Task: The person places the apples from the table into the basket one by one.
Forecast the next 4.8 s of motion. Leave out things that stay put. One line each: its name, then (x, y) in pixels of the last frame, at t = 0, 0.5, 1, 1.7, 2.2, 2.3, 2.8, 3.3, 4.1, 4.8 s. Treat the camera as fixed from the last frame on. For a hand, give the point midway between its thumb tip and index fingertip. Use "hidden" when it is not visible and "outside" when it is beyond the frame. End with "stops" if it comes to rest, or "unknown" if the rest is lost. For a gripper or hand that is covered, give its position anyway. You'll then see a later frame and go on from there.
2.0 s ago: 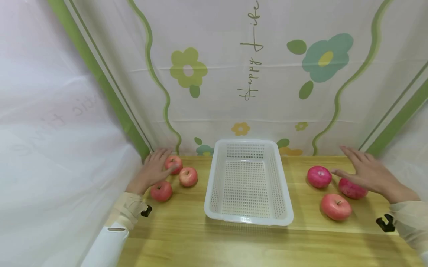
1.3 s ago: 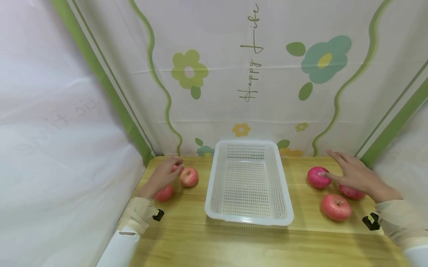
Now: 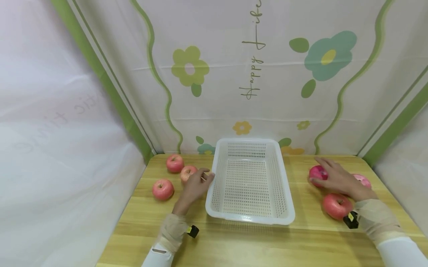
dark pink apple: (320, 176) (320, 176) (318, 175) (318, 174) (318, 173) (317, 174) (315, 168) (311, 161) (301, 150) (288, 147)
left hand: (212, 174) (215, 177) (216, 179) (217, 179) (217, 179) (217, 179) (218, 178) (218, 179) (219, 181) (220, 183)
right hand: (315, 170) (313, 172) (316, 175) (316, 176) (315, 175) (315, 175) (312, 168) (309, 162) (297, 150) (285, 148)

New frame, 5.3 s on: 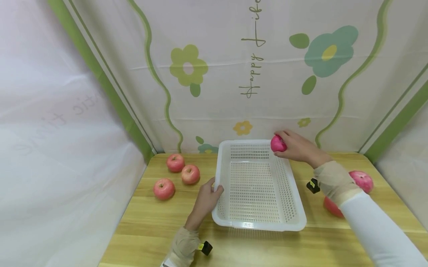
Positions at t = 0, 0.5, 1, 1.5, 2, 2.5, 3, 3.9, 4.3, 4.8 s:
dark pink apple: (280, 144) (272, 144) (267, 145) (258, 145) (252, 147) (248, 149) (244, 153) (238, 160) stops
right hand: (276, 144) (269, 144) (264, 145) (254, 146) (248, 148) (245, 150) (240, 153) (234, 160) stops

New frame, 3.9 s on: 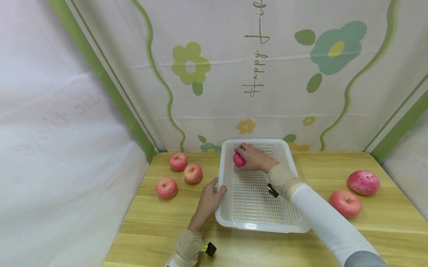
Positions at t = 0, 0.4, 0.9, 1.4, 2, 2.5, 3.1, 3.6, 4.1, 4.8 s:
right hand: (237, 160) (235, 162) (236, 162) (235, 162) (235, 162) (237, 160) (239, 159) (244, 160) (252, 161) (266, 163)

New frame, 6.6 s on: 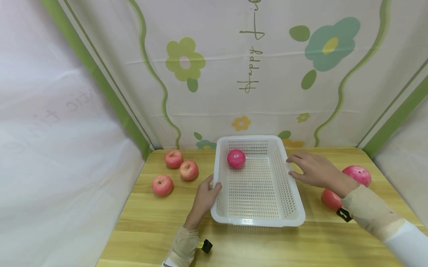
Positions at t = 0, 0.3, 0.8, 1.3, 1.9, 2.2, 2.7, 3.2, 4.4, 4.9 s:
light red apple: (336, 198) (336, 198) (336, 198) (336, 198) (336, 198) (336, 198) (336, 198) (336, 197) (334, 195) (333, 190)
right hand: (291, 170) (296, 173) (305, 179) (314, 184) (325, 189) (327, 193) (329, 198) (330, 199) (328, 197) (327, 192)

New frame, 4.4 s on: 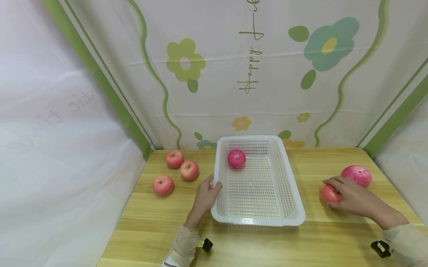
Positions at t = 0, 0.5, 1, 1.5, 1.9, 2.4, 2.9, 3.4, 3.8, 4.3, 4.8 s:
light red apple: (334, 194) (332, 189) (328, 183) (319, 176) (313, 171) (307, 168) (304, 164) (301, 160) (296, 158) (289, 155) (280, 154)
right hand: (328, 196) (327, 191) (322, 184) (313, 177) (307, 172) (301, 169) (300, 165) (297, 161) (291, 159) (283, 156) (275, 154)

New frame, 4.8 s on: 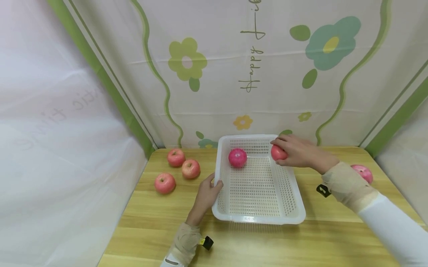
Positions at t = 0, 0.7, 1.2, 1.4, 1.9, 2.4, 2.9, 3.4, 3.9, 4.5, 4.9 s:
light red apple: (281, 153) (273, 153) (270, 153) (270, 154) (266, 154) (264, 153) (260, 152) (259, 154) (260, 156) stops
right hand: (276, 153) (268, 154) (265, 153) (264, 154) (261, 154) (260, 153) (255, 152) (254, 154) stops

